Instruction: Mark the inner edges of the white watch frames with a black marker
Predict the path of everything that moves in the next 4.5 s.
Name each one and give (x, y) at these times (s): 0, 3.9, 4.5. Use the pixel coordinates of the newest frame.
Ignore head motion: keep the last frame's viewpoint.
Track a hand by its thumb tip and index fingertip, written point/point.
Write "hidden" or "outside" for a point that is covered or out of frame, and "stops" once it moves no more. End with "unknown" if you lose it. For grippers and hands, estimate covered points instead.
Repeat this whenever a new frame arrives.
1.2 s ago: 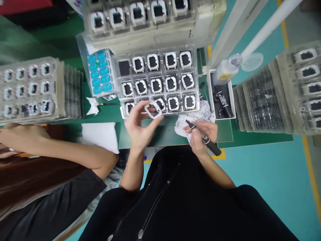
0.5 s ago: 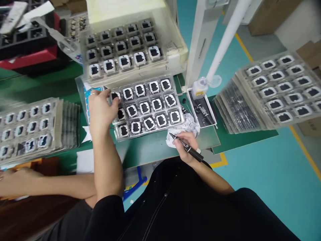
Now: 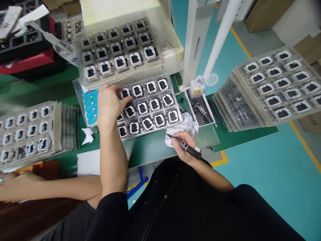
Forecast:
black marker: (186, 147) hidden (166, 126)

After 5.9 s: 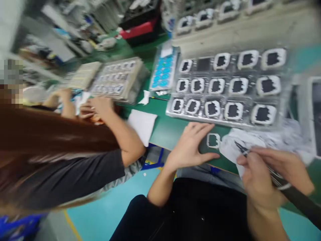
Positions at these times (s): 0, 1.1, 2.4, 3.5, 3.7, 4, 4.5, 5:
black marker: (283, 185) (271, 193) (269, 201) (278, 197) (280, 198) (281, 199) (272, 195) (270, 194)
white watch frame: (213, 141) (222, 147) (222, 151) (222, 153) (223, 154) (223, 155) (224, 157) (225, 158)
left hand: (198, 156)/(196, 126) (201, 157)/(197, 141) (200, 157)/(198, 142) (206, 166)/(198, 142) (206, 168)/(198, 142) (205, 167)/(198, 142) (205, 163)/(198, 142) (202, 160)/(198, 142)
right hand: (219, 155)/(222, 154) (202, 151)/(204, 156) (201, 151)/(198, 158) (204, 150)/(203, 157) (207, 151)/(206, 157) (208, 153)/(207, 156) (203, 151)/(203, 155) (202, 150)/(201, 156)

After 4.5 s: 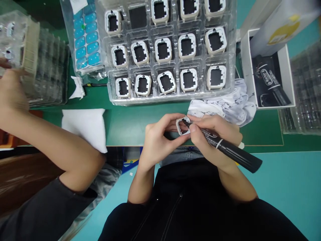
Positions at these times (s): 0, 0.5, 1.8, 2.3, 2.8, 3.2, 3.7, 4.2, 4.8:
black marker: (224, 146) (222, 146) (257, 149) (257, 147) (252, 144) (247, 143) (236, 144) stops
white watch frame: (184, 126) (185, 126) hidden hidden (132, 11) stops
white watch frame: (160, 10) (160, 10) (160, 10) outside (188, 118) (191, 122) stops
left hand: (171, 136)/(161, 117) (168, 134)/(161, 117) (144, 27)/(132, 9) (152, 31)/(123, 5) (172, 129)/(157, 111) (169, 134)/(166, 116) (173, 131)/(167, 116) (171, 129)/(165, 116) (170, 128)/(168, 116)
right hand: (166, 126)/(166, 130) (165, 125)/(164, 132) (181, 123)/(180, 133) (182, 123)/(180, 131) (183, 121)/(184, 126) (179, 122)/(182, 125) (173, 125)/(174, 127) stops

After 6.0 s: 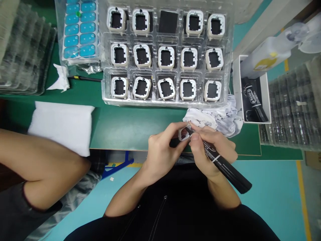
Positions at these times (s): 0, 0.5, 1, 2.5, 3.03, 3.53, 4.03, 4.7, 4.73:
black marker: (220, 161) (221, 161) (221, 163) (236, 160) (235, 157) (230, 154) (227, 155) (221, 159) (221, 159)
white watch frame: (185, 133) (184, 132) (184, 133) hidden hidden (169, 29) stops
white watch frame: (194, 23) (194, 23) (194, 23) (194, 23) (194, 23) (186, 84) (183, 127) (181, 131) (181, 131)
left hand: (163, 136)/(164, 126) (165, 137)/(163, 125) (166, 139)/(161, 125) (173, 36)/(167, 25) (168, 34)/(171, 8) (157, 73)/(148, 63) (164, 134)/(159, 115) (159, 134)/(163, 121) (159, 134)/(163, 121)
right hand: (166, 134)/(165, 134) (168, 135)/(167, 138) (168, 135)/(167, 140) (183, 130)/(182, 136) (181, 129)/(181, 133) (181, 129)/(183, 132) unknown

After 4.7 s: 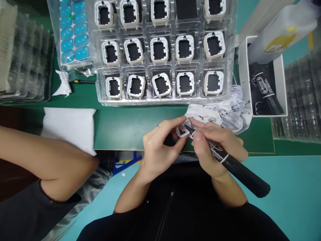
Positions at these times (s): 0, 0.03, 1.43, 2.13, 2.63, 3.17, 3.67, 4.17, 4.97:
black marker: (229, 161) (229, 161) (222, 164) (221, 164) (223, 161) (224, 161) (234, 163) (248, 164) (250, 160)
white watch frame: (183, 129) (183, 129) (184, 130) (183, 130) (184, 129) (185, 128) (185, 127) (186, 120) (189, 72)
left hand: (160, 132)/(163, 118) (160, 132)/(163, 118) (161, 132)/(163, 121) (162, 132)/(163, 121) (161, 131)/(163, 120) (165, 133)/(160, 119) (170, 138)/(161, 118) (167, 130)/(159, 103) (188, 8)/outside
right hand: (167, 132)/(169, 135) (167, 131)/(168, 135) (165, 130)/(161, 134) (163, 131)/(163, 136) (164, 130)/(164, 136) (165, 131)/(166, 136) (170, 133)/(171, 137) (185, 133)/(190, 133) (184, 130)/(184, 135)

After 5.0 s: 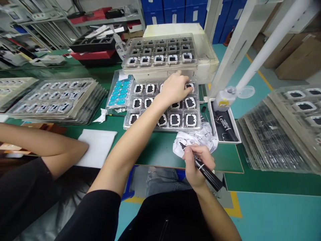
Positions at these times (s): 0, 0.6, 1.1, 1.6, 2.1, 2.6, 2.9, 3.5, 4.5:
black marker: (202, 167) (201, 169) (193, 166) (183, 161) (183, 163) (181, 170) (182, 170) (183, 172) (189, 168)
white watch frame: (162, 111) (161, 91) stops
white watch frame: (190, 88) (159, 117) (166, 149) (167, 152) (167, 154) stops
left hand: (163, 87)/(163, 83) (146, 116)/(138, 110) (154, 153)/(148, 138) (153, 154)/(149, 142) (153, 155)/(149, 143) (153, 156)/(149, 144) (152, 156)/(149, 144) (153, 157)/(150, 145) (157, 160)/(149, 143)
right hand: (162, 147)/(163, 151) (161, 149)/(163, 151) (159, 148)/(162, 148) (152, 149)/(150, 148) (152, 149)/(151, 149) (151, 150)/(148, 155) (151, 150)/(149, 154) (152, 152)/(148, 154) (155, 150)/(155, 155)

